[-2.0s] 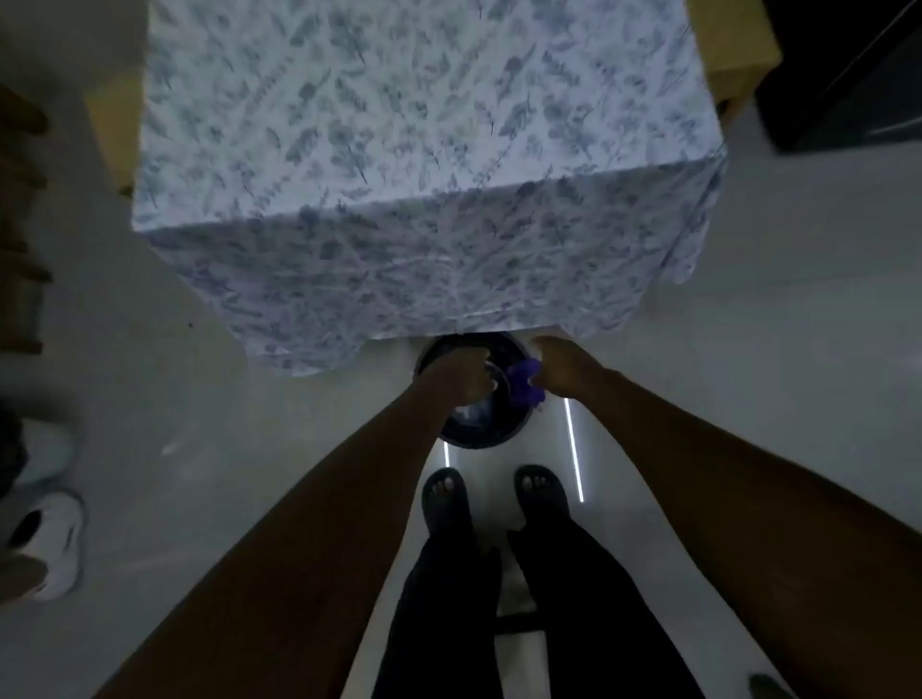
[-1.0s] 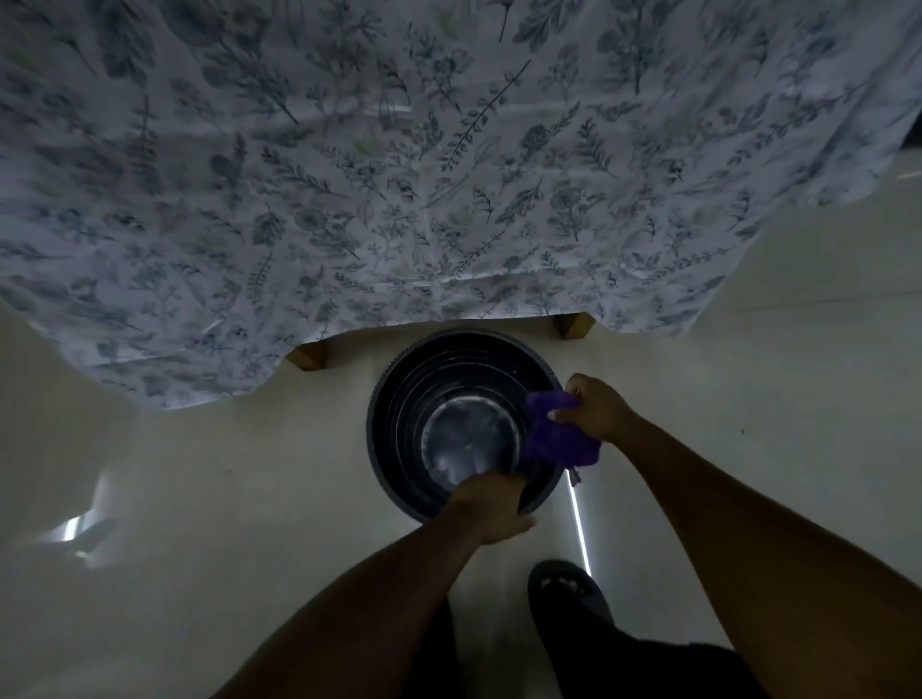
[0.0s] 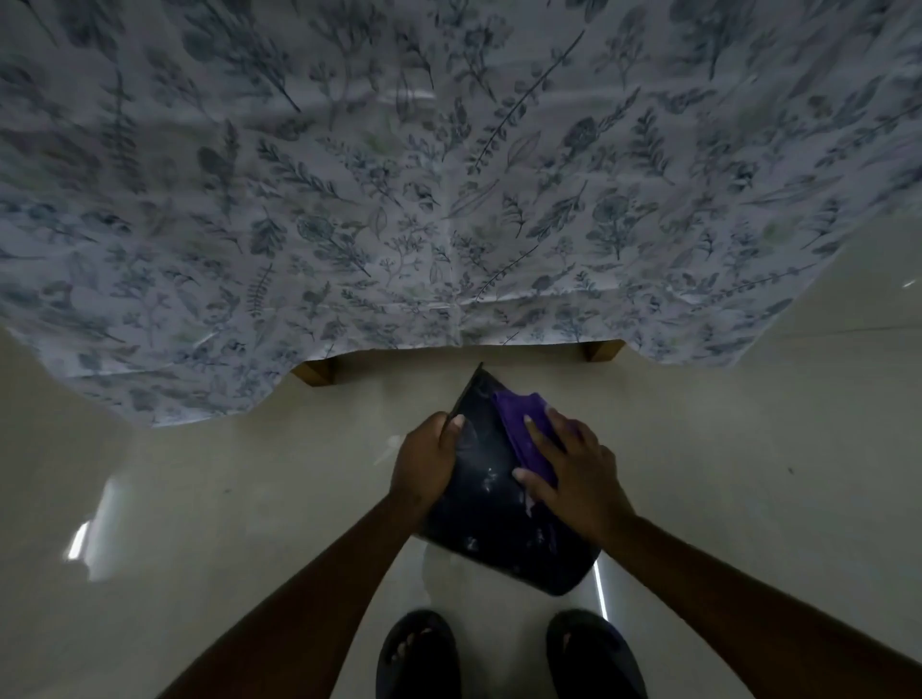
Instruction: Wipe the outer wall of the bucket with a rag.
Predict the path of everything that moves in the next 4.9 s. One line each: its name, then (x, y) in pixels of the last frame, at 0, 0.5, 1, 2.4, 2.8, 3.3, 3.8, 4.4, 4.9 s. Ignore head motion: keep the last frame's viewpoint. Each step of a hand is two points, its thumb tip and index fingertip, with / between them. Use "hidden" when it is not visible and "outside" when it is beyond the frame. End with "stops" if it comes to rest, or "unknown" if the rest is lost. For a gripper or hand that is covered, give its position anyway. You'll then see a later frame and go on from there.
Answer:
black plastic bucket: (507, 487) (496, 487) (494, 483) (495, 481) (505, 474) (501, 477) (513, 460) (512, 459) (499, 470)
purple rag: (530, 435) (545, 445) (541, 452) (538, 455) (527, 441) (524, 444) (544, 435) (528, 470) (519, 459)
left hand: (458, 416)/(455, 442) (458, 428)/(446, 448) (462, 419)/(454, 437) (463, 403)/(459, 414) (471, 387)/(467, 398) (461, 398)/(458, 409) (457, 405)/(452, 424) (458, 387)/(454, 414) (455, 386)/(450, 410)
right hand: (521, 467)/(530, 419) (546, 455)/(553, 425) (532, 457)/(542, 418) (524, 469)/(534, 424) (515, 423)/(530, 388) (510, 428)/(519, 391) (524, 446)/(544, 404) (499, 508)/(501, 456) (488, 487)/(496, 436)

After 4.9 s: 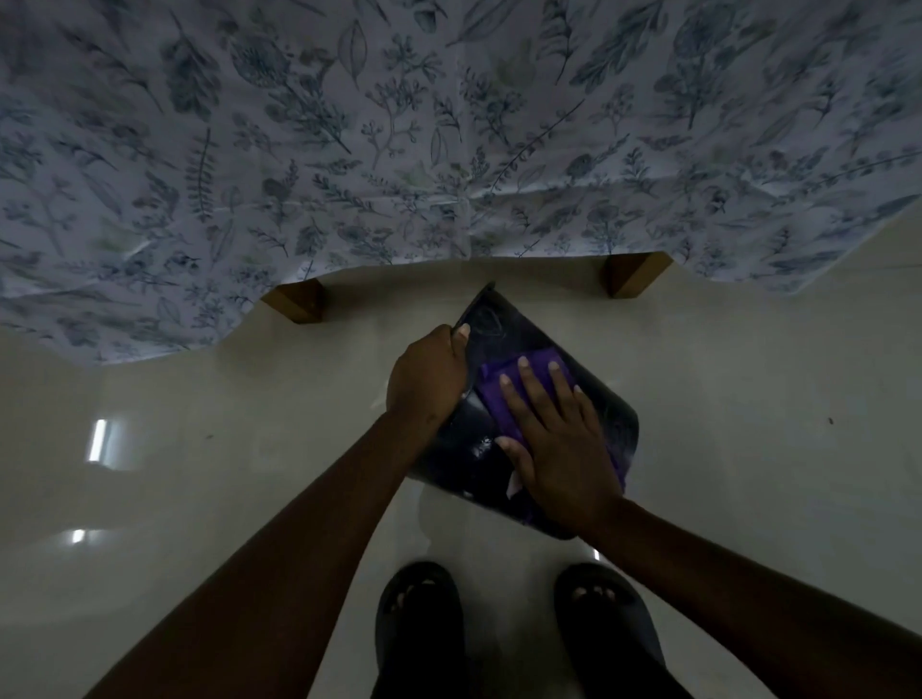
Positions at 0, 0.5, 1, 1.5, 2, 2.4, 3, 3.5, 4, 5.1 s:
black plastic bucket: (516, 417) (509, 416) (529, 385) (533, 378) (526, 388) (504, 413) (500, 410) (501, 414) (511, 401) (495, 410)
purple rag: (537, 404) (532, 390) (537, 399) (544, 385) (546, 373) (551, 381) (537, 383) (531, 384) (529, 394) (537, 380)
left hand: (461, 318)/(455, 347) (468, 311)/(462, 341) (472, 323)/(468, 335) (474, 314)/(467, 331) (471, 316)/(466, 330) (470, 346)/(464, 347) (465, 329)/(459, 338) (468, 328)/(460, 338) (460, 338)/(457, 345) (468, 327)/(461, 334)
right hand: (500, 435)/(509, 377) (497, 423)/(504, 361) (508, 438)/(502, 385) (518, 429)/(512, 376) (515, 399)/(523, 344) (530, 330)/(529, 307) (519, 404)/(522, 354) (506, 412)/(512, 359) (501, 434)/(498, 380) (532, 374)/(532, 332)

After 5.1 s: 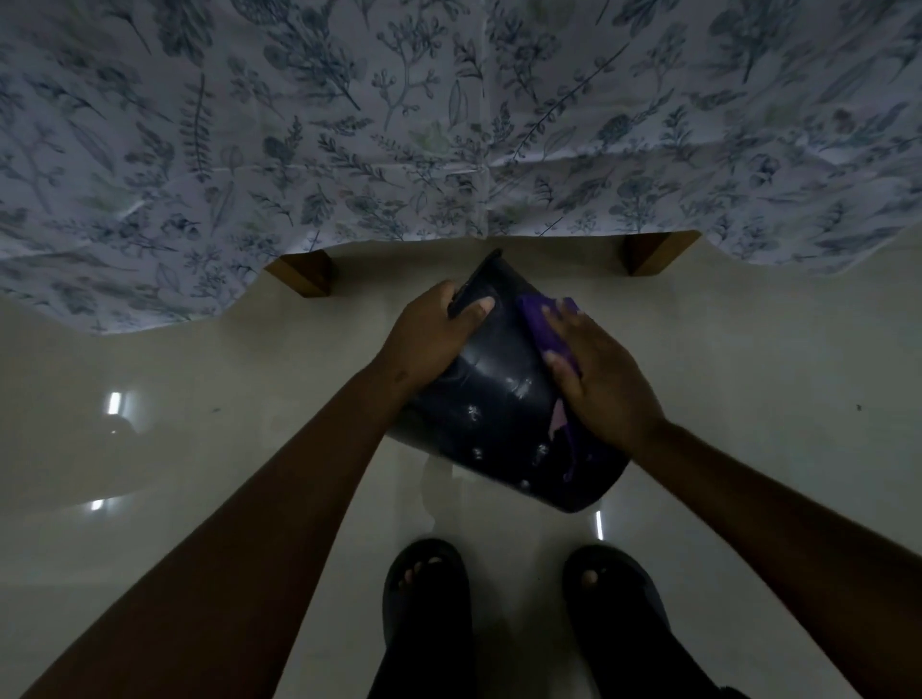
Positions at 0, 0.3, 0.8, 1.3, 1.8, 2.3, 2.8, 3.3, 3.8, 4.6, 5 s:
black plastic bucket: (509, 388) (521, 384) (518, 382) (500, 401) (510, 385) (518, 373) (523, 366) (522, 362) (507, 378) (491, 392) (492, 388)
purple rag: (553, 357) (544, 382) (538, 367) (553, 368) (537, 350) (551, 340) (551, 349) (547, 337) (536, 345) (530, 362) (530, 359)
left hand: (482, 299)/(474, 307) (469, 291)/(462, 317) (466, 282)/(460, 308) (448, 329)/(443, 336) (468, 284)/(461, 301) (453, 304)/(452, 319) (469, 279)/(465, 303) (479, 265)/(471, 284) (485, 264)/(476, 283) (458, 291)/(454, 302) (462, 284)/(462, 288)
right hand: (548, 351)/(550, 307) (514, 425)/(514, 365) (513, 404)/(508, 350) (545, 330)/(543, 300) (528, 335)/(537, 293) (539, 356)/(542, 307) (519, 385)/(521, 328) (519, 361)/(523, 308) (522, 356)/(529, 304) (524, 321)/(529, 289) (524, 328)/(524, 288)

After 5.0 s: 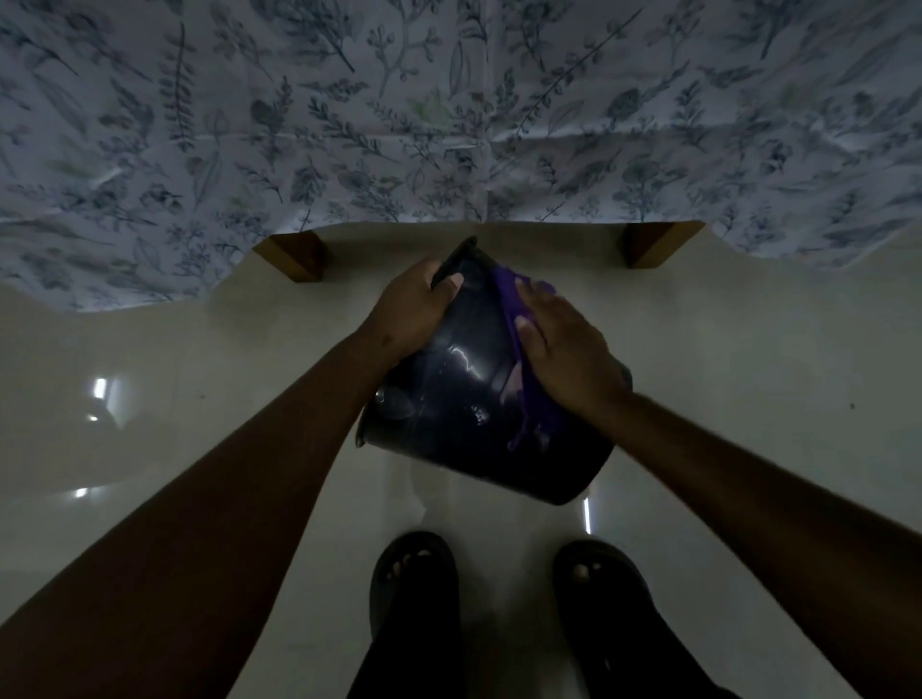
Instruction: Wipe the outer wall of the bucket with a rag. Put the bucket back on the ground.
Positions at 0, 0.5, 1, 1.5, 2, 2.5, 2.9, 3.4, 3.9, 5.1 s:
black plastic bucket: (487, 379) (506, 362) (501, 359) (503, 361) (510, 349) (505, 367) (499, 365) (499, 374) (490, 384) (489, 376)
purple rag: (527, 350) (545, 335) (530, 329) (535, 336) (524, 367) (521, 359) (535, 329) (529, 348) (595, 375) (610, 355)
left hand: (459, 271)/(459, 276) (457, 301)/(454, 302) (454, 277)/(454, 286) (458, 278)/(456, 291) (465, 264)/(464, 273) (476, 260)/(469, 274) (454, 282)/(456, 288) (456, 295)/(452, 317) (489, 360)/(468, 372) (487, 513)/(499, 505)
right hand: (522, 318)/(523, 278) (534, 314)/(541, 275) (521, 316)/(527, 271) (528, 315)/(533, 273) (509, 420)/(489, 366) (497, 402)/(489, 347) (516, 350)/(517, 300) (521, 301)/(523, 262) (568, 294)/(556, 298) (609, 375)/(603, 354)

